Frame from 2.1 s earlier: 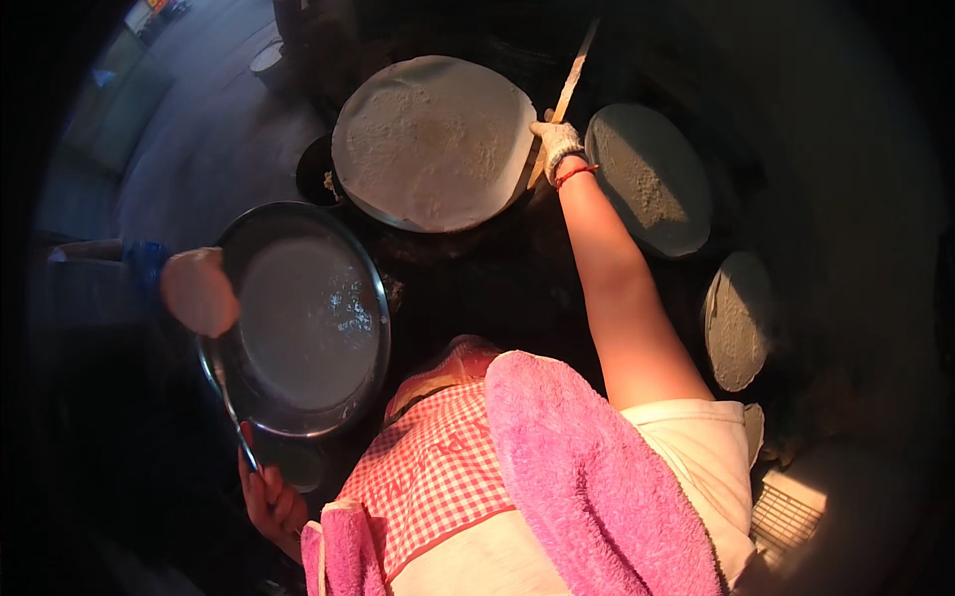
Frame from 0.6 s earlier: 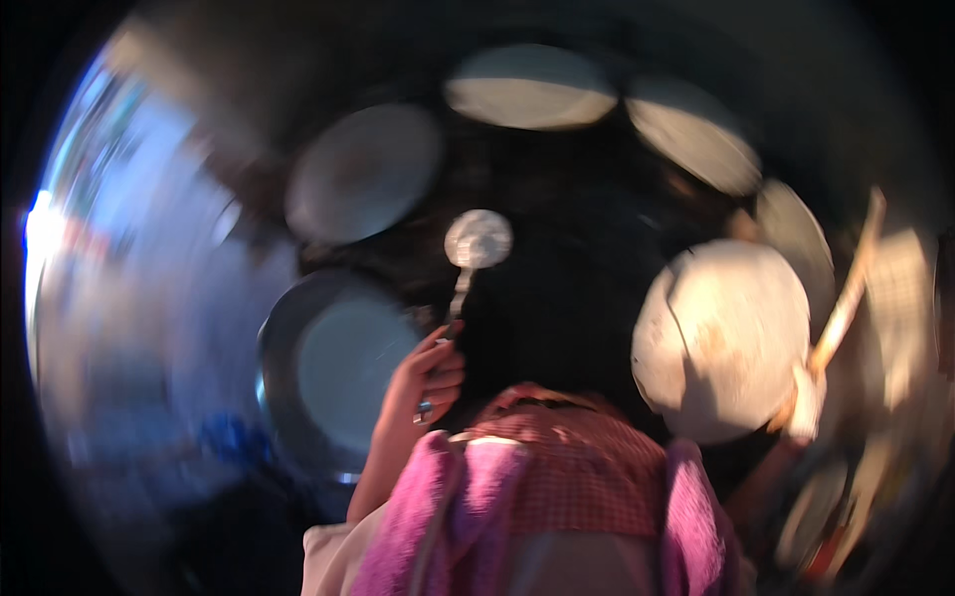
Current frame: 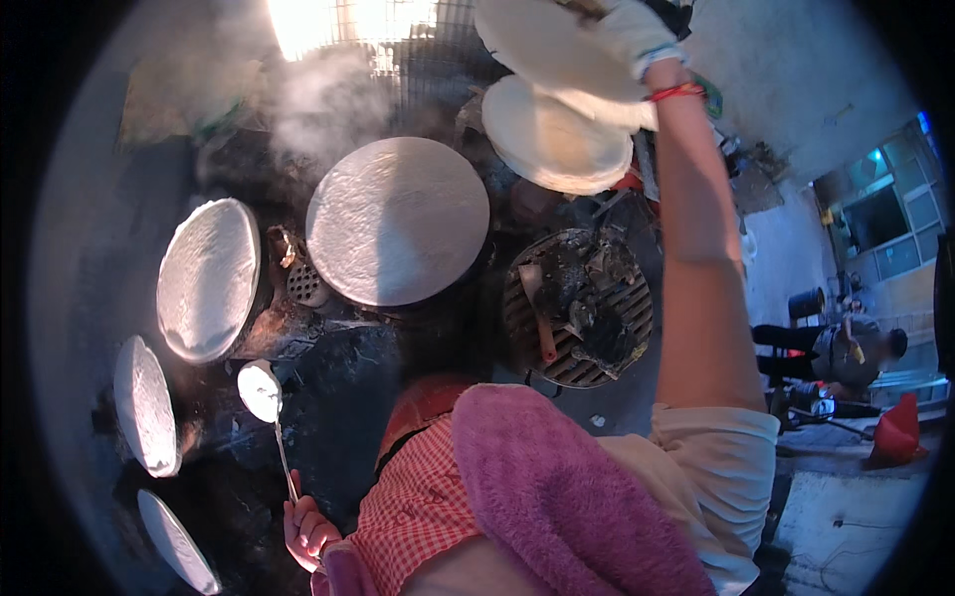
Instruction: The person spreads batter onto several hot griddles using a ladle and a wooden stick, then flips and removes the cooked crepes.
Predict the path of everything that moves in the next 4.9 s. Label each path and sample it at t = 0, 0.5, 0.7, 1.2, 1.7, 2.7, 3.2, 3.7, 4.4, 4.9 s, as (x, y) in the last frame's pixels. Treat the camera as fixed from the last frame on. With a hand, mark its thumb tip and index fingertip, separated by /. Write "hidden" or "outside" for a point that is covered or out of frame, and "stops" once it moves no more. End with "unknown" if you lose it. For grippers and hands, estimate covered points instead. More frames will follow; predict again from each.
metal ladle: (276, 429) (238, 423) (234, 482) outside outside outside outside outside outside outside
flat wooden stick: (287, 182) (354, 138) (376, 126) (250, 566) outside outside outside outside outside outside
round thin crepe: (560, 45) (540, 109) (528, 128) (528, 128) hidden hidden hidden hidden hidden hidden
left hand: (283, 505)/(293, 474) (252, 514)/(263, 470) (255, 543)/(256, 500) outside outside outside outside outside outside outside
right hand: (574, 31)/(568, 13) (546, 164)/(540, 150) (462, 208)/(454, 193) (277, 549)/(264, 542) (243, 592)/(244, 585) outside outside outside outside outside

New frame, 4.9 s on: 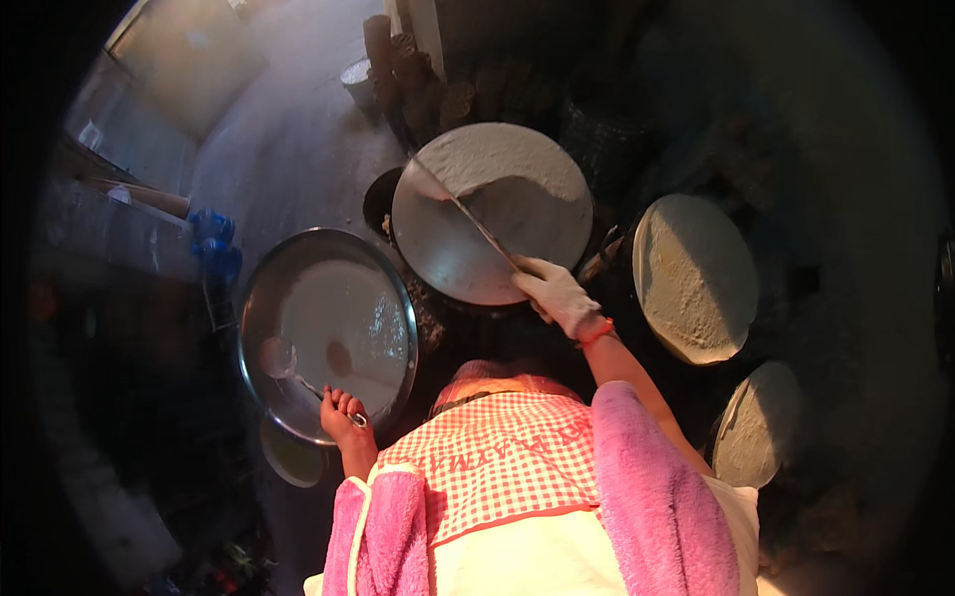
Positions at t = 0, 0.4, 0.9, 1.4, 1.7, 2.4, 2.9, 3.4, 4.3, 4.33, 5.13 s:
metal ladle: (303, 381) (302, 396) (302, 375) (302, 328) (332, 289) (452, 298) (273, 339) (283, 338) (323, 362) (316, 369) (301, 353)
flat wooden stick: (473, 221) (469, 216) (535, 204) (509, 168) (536, 214) (571, 305) (434, 271) (518, 282) (600, 212) (579, 209) (518, 224)
left hand: (323, 388)/(326, 384) (325, 401)/(329, 400) (322, 386)/(324, 381) (322, 355)/(326, 347) (352, 359)/(340, 339) (418, 382)/(412, 345) (284, 389)/(295, 373) (292, 380)/(303, 366) (324, 405)/(336, 391) (322, 402)/(335, 388) (313, 370)/(319, 363)
right hand: (528, 277)/(524, 261) (545, 254)/(534, 239) (584, 230)/(571, 211) (567, 211)/(552, 194) (588, 250)/(578, 232) (567, 391)/(574, 379) (438, 322)/(434, 329) (529, 330)/(534, 340) (593, 265)/(584, 283) (584, 249)/(576, 267) (524, 287)/(527, 277)

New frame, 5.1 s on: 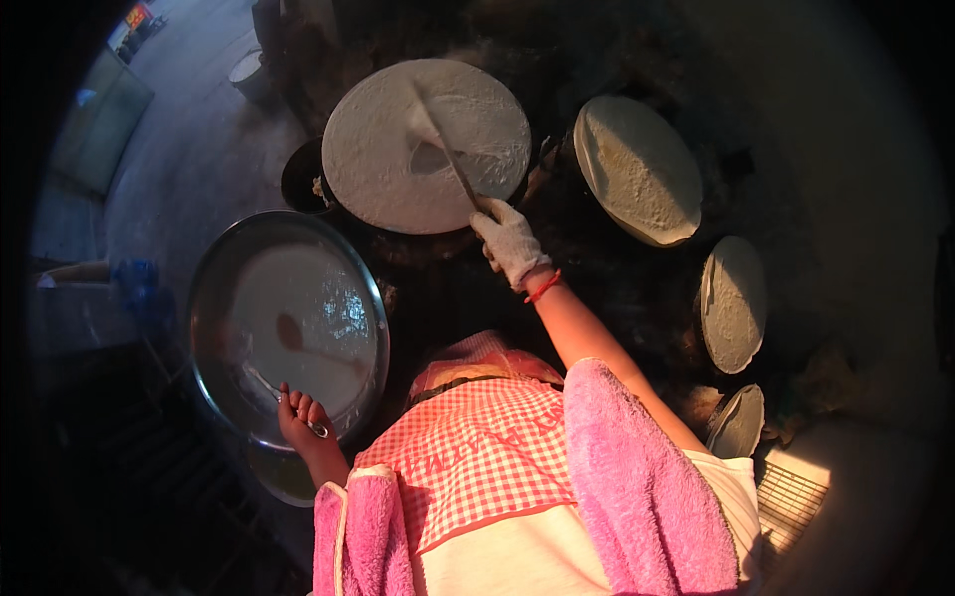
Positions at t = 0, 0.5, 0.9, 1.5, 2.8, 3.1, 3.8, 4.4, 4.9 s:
metal ladle: (261, 380) (265, 357) (368, 247) (379, 225) (263, 336) (284, 302) (505, 171) (537, 160) (510, 171)
flat wooden stick: (449, 153) (481, 184) (474, 192) (521, 167) (464, 152) (560, 186) (704, 221) (693, 229) (719, 255)
left hand: (280, 392)/(283, 382) (301, 396)/(299, 375) (380, 309)/(384, 287) (360, 313)/(392, 274) (260, 404)/(277, 375) (268, 384)/(289, 346) (459, 257)/(481, 232) (483, 207)/(508, 200) (456, 220)/(482, 211)
right hand: (475, 216)/(472, 206) (535, 224)/(524, 212) (542, 233)/(527, 216) (551, 240)/(541, 229) (485, 210)/(481, 187) (570, 297)/(571, 279) (683, 275)/(690, 268) (680, 288)/(689, 265) (670, 283)/(667, 284)

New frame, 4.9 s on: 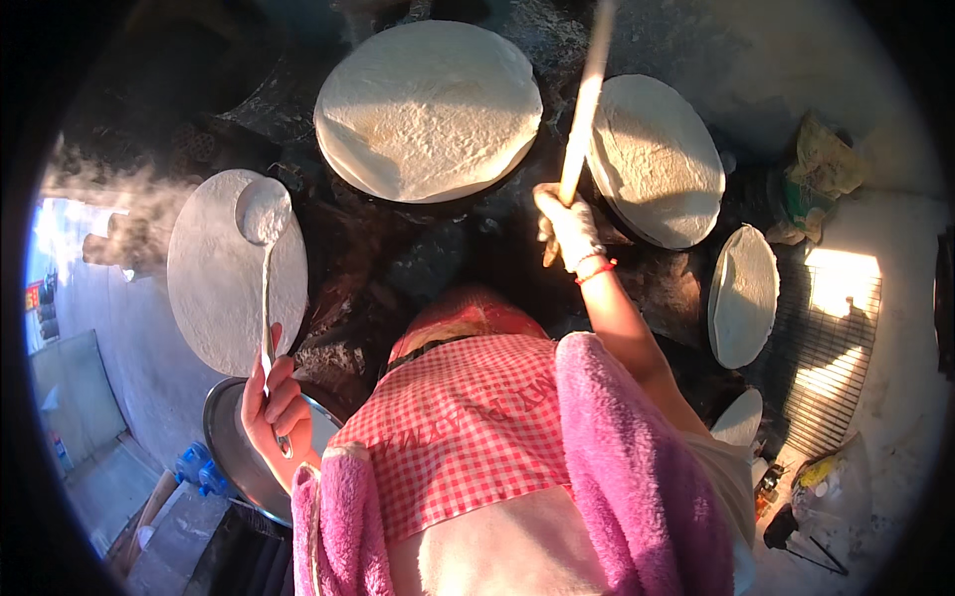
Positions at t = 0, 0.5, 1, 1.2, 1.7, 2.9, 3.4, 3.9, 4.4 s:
metal ladle: (267, 280) (252, 313) (228, 340) (243, 297) (365, 90) (343, 108) (336, 114) (272, 261) (240, 264)
flat wooden stick: (582, 127) (405, 135) (302, 129) (500, 157) (525, 128) (448, 108) (487, 85) (429, 83) (448, 114)
left hand: (253, 366)/(276, 325) (250, 406)/(268, 365) (241, 430)/(249, 388) (240, 390)/(257, 351) (348, 133)/(367, 117) (339, 145)/(349, 135) (305, 190)/(338, 162) (272, 347)/(287, 304) (244, 342)/(258, 301)
right hand: (540, 195)/(540, 196) (437, 232)/(435, 227) (372, 188)/(371, 155) (530, 239)/(536, 214) (566, 220)/(563, 200) (512, 157)/(502, 141) (546, 151)/(542, 129) (482, 121)/(473, 103) (520, 161)/(513, 135)

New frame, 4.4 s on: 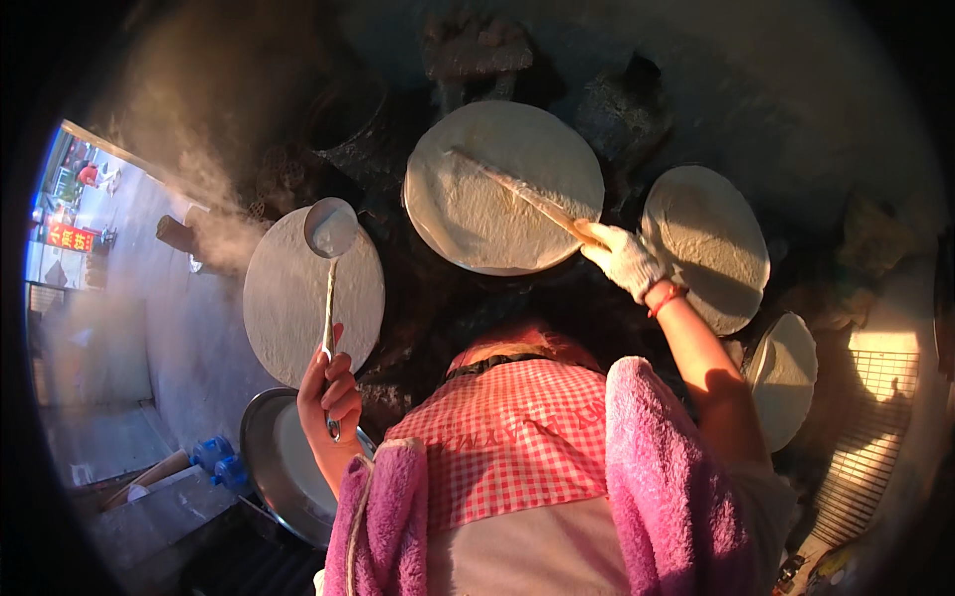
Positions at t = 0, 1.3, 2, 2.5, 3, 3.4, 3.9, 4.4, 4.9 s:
metal ladle: (330, 291) (522, 241) (675, 267) (672, 306) (738, 437) (777, 499) (712, 529) (457, 584) (304, 559)
flat wooden stick: (527, 195) (777, 314) (804, 318) (866, 423) outside outside (810, 518) outside (303, 509)
round thin crepe: (782, 380) (782, 380) (777, 390) (817, 405) (818, 543) (738, 576) (745, 586) stops
left hand: (318, 357)/(338, 326) (434, 318)/(481, 300) (625, 312)/(645, 305) (623, 345)/(639, 338) (720, 455)/(724, 449) (767, 508)/(763, 502) (671, 565)/(684, 549) (360, 584)/(385, 576) (319, 577)/(314, 566)
right hand: (586, 246)/(581, 221) (728, 366)/(723, 368) (785, 383)/(787, 383) (852, 427)/(853, 425) outside outside (763, 564)/(777, 553) outside (369, 538)/(346, 513)

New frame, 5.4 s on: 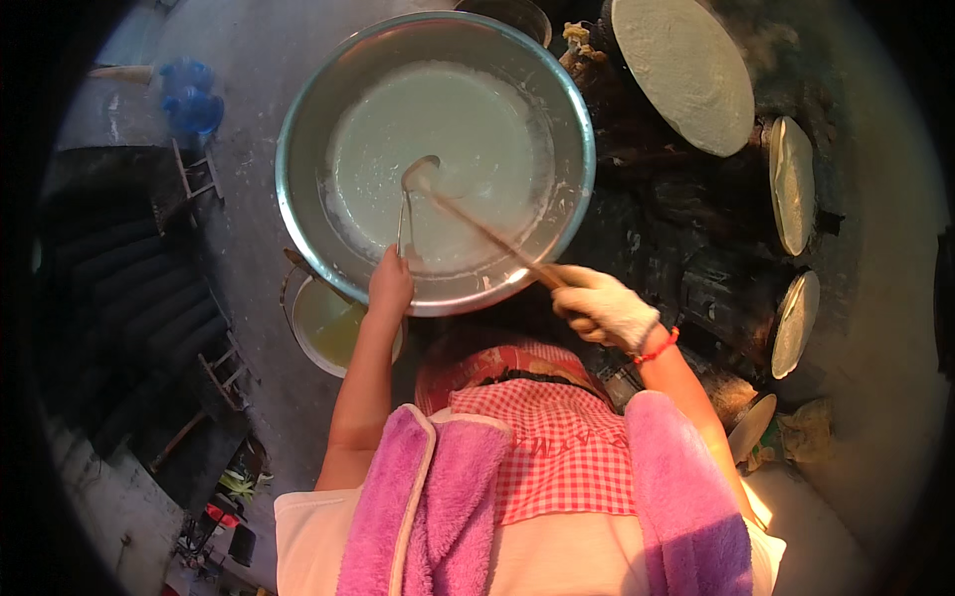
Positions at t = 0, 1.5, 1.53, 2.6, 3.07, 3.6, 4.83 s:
metal ladle: (403, 209) (407, 273) (404, 268) (762, 397) (755, 477) (784, 427) (827, 367)
flat wooden stick: (495, 238) (538, 272) (545, 270) (715, 446) (710, 492) (722, 464) (754, 442)
left hand: (404, 260)/(397, 248) (356, 291)/(411, 279) (355, 293)/(410, 280) (758, 395)/(747, 395) (756, 452)/(764, 456) (773, 430)/(771, 430) (808, 374)/(809, 366)
right hand: (563, 299)/(541, 276) (630, 343)/(605, 310) (640, 347)/(616, 312) (677, 466)/(677, 455) (685, 495)/(682, 487) (710, 455)/(708, 458) (734, 454)/(729, 449)

